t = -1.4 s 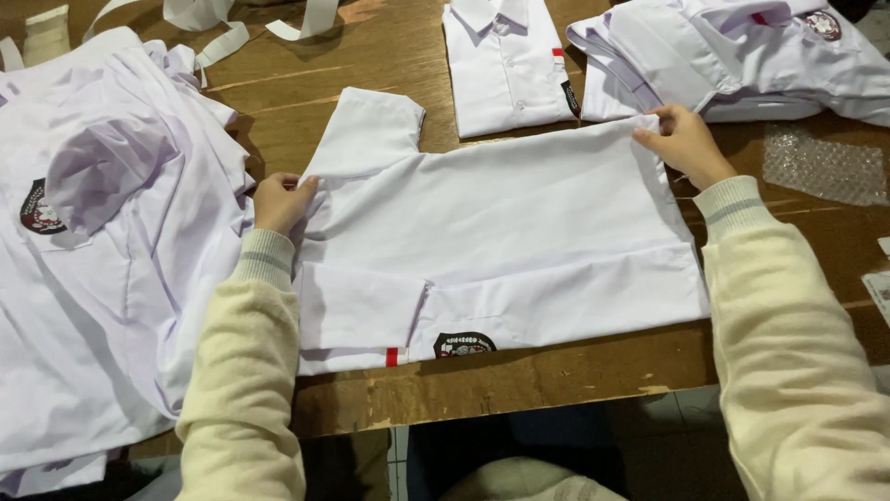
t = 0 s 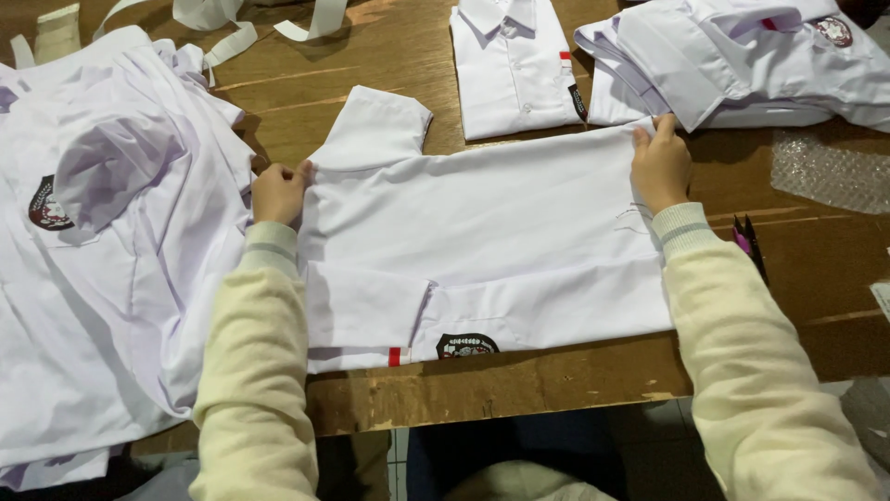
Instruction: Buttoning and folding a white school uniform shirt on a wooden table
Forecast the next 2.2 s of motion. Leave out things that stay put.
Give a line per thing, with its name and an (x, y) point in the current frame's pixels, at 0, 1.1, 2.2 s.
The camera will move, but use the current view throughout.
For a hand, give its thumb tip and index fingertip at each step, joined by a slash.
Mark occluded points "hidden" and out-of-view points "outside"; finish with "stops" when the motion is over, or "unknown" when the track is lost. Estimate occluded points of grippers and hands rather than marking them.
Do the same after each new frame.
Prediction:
left hand: (309, 159)/(293, 176) (289, 236)/(281, 236) (298, 181)/(280, 186)

